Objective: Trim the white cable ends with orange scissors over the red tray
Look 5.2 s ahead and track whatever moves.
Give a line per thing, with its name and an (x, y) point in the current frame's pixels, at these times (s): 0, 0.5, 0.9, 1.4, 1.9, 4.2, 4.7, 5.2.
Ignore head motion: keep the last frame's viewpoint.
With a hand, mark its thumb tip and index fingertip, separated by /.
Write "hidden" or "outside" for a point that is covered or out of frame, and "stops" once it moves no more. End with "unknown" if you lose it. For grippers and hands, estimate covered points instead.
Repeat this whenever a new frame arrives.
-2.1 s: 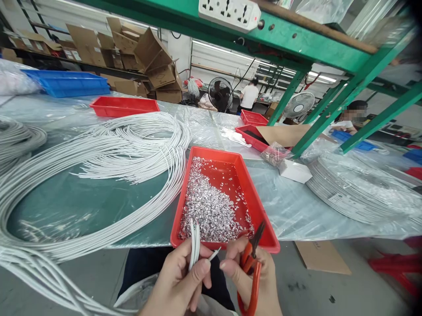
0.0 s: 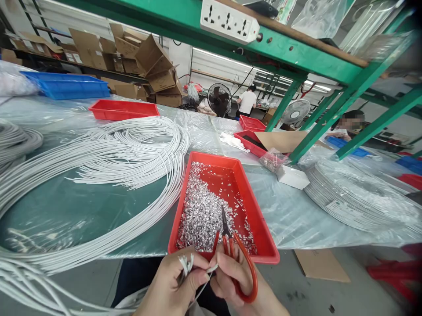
orange-handled scissors: (229, 243) (233, 245) (221, 250) (237, 258) (239, 260) hidden (242, 254) (241, 256)
bunch of white cables: (187, 266) (189, 259) (193, 266) (189, 260) (185, 263) (184, 251) (178, 259) (178, 249)
left hand: (210, 268)/(209, 280) (208, 269)/(209, 286) (206, 288)/(209, 309) (208, 271)/(209, 287) (208, 266)/(207, 284) (202, 257)/(205, 274) (205, 255)/(204, 267) (203, 247)/(202, 259)
right hand: (218, 254)/(219, 274) (215, 259)/(205, 268) (217, 269)/(219, 292) (212, 279)/(208, 274) (207, 278)/(213, 274) unknown

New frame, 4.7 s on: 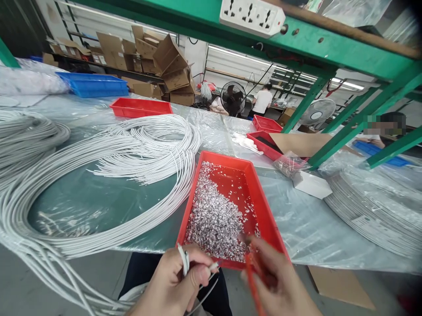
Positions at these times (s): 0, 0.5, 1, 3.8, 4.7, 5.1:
orange-handled scissors: (252, 263) (250, 266) (249, 270) (255, 272) (243, 244) (239, 242)
bunch of white cables: (185, 262) (186, 251) (204, 263) (189, 249) (189, 257) (206, 258)
left hand: (214, 262)/(211, 272) (212, 253)/(209, 263) (218, 279)/(220, 301) (211, 251)/(208, 272) (213, 260)/(212, 266) (216, 267)/(223, 291)

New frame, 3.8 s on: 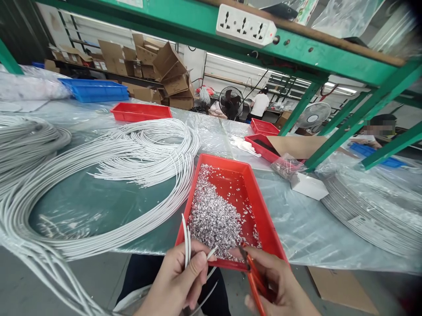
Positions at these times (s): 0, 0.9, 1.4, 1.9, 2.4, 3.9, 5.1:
orange-handled scissors: (253, 270) (240, 243) (236, 241) (243, 251) (238, 237) (234, 233) (240, 260)
bunch of white cables: (188, 248) (188, 257) (204, 257) (194, 256) (190, 259) (195, 245) (214, 266)
left hand: (209, 250)/(207, 271) (212, 260)/(211, 266) (214, 265)/(221, 289) (214, 257)/(211, 269) (205, 251)/(208, 254) (215, 250)/(208, 262) (207, 259)/(222, 271)
right hand: (242, 287)/(238, 248) (223, 252)/(233, 281) (220, 251)/(222, 275) (212, 258)/(215, 256) (218, 242)/(209, 245) (223, 241)/(217, 256) (237, 281)/(245, 287)

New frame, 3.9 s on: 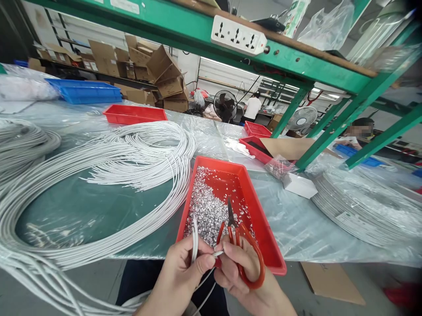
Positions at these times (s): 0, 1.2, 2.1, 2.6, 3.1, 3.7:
orange-handled scissors: (233, 233) (239, 259) (248, 248) (236, 262) (238, 248) (241, 231)
bunch of white cables: (195, 247) (214, 267) (201, 249) (189, 256) (201, 257) (197, 256)
left hand: (215, 251)/(208, 263) (208, 260)/(222, 271) (213, 246)/(215, 256) (209, 249)/(208, 254) (217, 253)/(209, 278) (218, 249)/(218, 265)
right hand: (223, 242)/(218, 256) (237, 280)/(245, 285) (251, 274)/(241, 230) (247, 284)/(231, 250) unknown

